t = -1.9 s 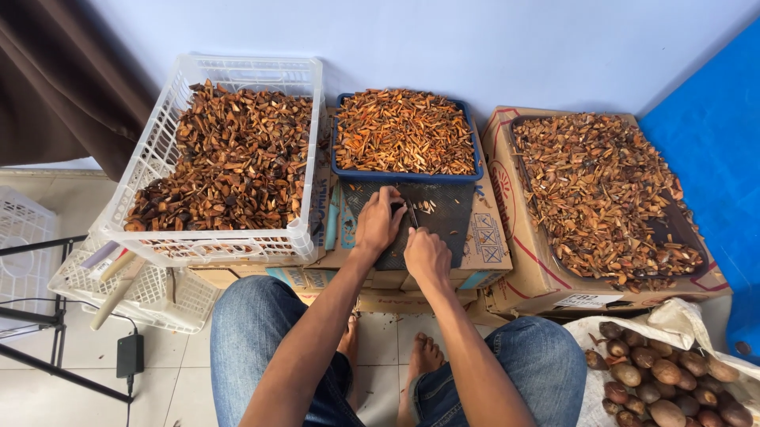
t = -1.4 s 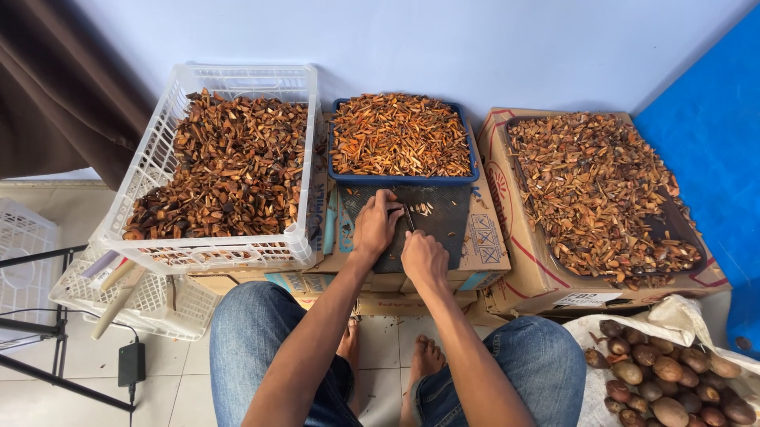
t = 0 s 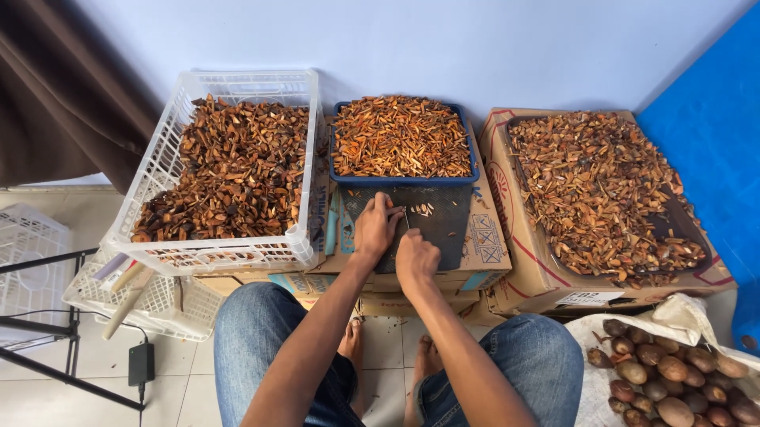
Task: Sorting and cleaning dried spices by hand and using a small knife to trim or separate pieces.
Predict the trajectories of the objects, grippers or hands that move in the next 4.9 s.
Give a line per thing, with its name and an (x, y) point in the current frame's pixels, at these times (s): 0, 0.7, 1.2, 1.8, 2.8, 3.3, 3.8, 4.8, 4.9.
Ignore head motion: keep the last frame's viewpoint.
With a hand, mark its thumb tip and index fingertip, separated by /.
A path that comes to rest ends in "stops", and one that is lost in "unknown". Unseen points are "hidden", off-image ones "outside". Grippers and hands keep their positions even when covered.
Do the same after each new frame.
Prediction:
right hand: (408, 241)/(413, 247) (412, 236)/(416, 251) (412, 235)/(415, 253) (412, 240)/(417, 252) (413, 234)/(418, 252) (409, 240)/(416, 245) (419, 230)/(420, 246) (413, 233)/(418, 250) (413, 233)/(418, 250)

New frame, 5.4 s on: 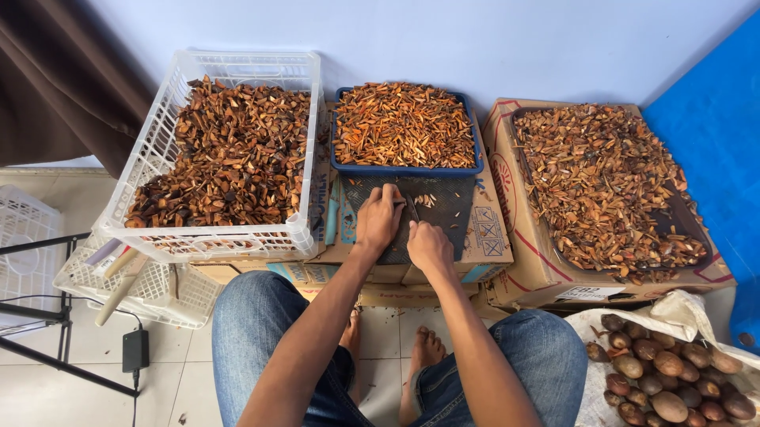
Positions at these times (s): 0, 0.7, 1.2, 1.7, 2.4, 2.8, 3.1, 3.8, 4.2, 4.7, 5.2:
left hand: (401, 208)/(394, 198) (404, 209)/(392, 200) (402, 209)/(390, 200) (401, 209)/(391, 199) (398, 216)/(396, 202) (400, 215)/(395, 201) (399, 215)/(395, 202) (399, 214)/(394, 201) (400, 215)/(396, 200) (392, 207)/(388, 196) (405, 197)/(386, 178)
right hand: (413, 224)/(418, 240) (413, 226)/(418, 243) (410, 229)/(416, 239) (415, 221)/(421, 236) (413, 225)/(417, 242) (413, 228)/(418, 239) (413, 223)/(419, 239) (414, 224)/(422, 241) (412, 221)/(418, 238) (438, 224)/(443, 231) (430, 232)/(439, 228)

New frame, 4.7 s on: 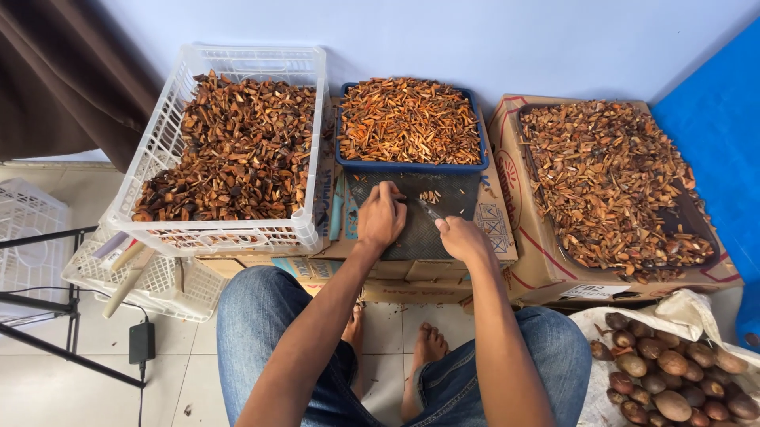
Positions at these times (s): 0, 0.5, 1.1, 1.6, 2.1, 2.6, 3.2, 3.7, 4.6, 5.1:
small green-handled knife: (437, 218) (436, 222) (409, 225) stops
handful of cut spice slivers: (430, 196) (430, 196) (430, 196) (430, 196) (436, 197) (427, 195) (425, 191) (424, 190) (422, 142) hidden
left hand: (398, 205)/(394, 194) (412, 196)/(393, 176) (404, 206)/(398, 192) (415, 209)/(414, 196) (426, 206)/(429, 188) (417, 208)/(422, 180) (416, 204)/(423, 181) (419, 202)/(423, 180) (412, 138)/(404, 124) (412, 203)/(421, 180)
right hand: (444, 223)/(449, 230) (436, 231)/(445, 227) (454, 221)/(457, 213) (456, 219)/(457, 216) (457, 205)/(456, 196) (421, 213)/(426, 196) (427, 205)/(427, 201) (429, 205)/(426, 201) (444, 128)/(442, 120) (439, 206)/(438, 197)

